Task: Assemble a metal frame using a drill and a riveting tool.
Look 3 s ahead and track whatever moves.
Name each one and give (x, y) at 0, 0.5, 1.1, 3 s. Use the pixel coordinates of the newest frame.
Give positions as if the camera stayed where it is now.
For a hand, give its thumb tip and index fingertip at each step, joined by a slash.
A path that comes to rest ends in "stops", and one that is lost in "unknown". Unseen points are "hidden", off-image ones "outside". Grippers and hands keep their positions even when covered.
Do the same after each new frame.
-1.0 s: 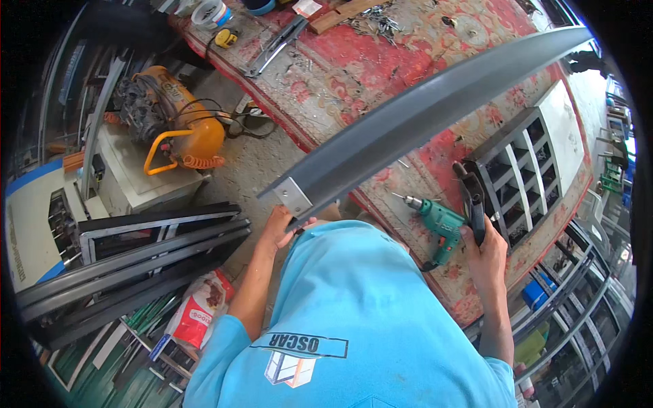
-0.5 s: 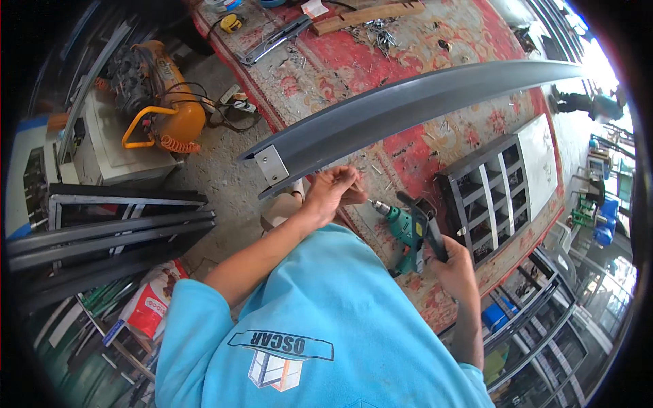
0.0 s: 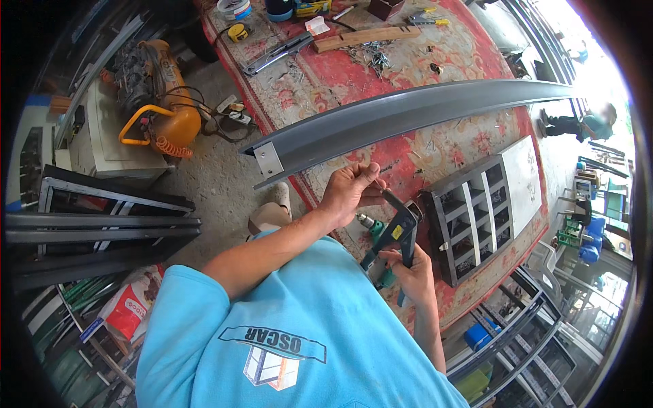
black hand riveting tool: (401, 228) (385, 225) (341, 205) hidden
left hand: (372, 165)/(377, 178) (367, 171)/(371, 180) (289, 201)/(280, 170) (279, 168)/(288, 157)
right hand: (395, 264)/(391, 245) (380, 263)/(377, 238) (334, 207)/(337, 209) (314, 188)/(309, 197)

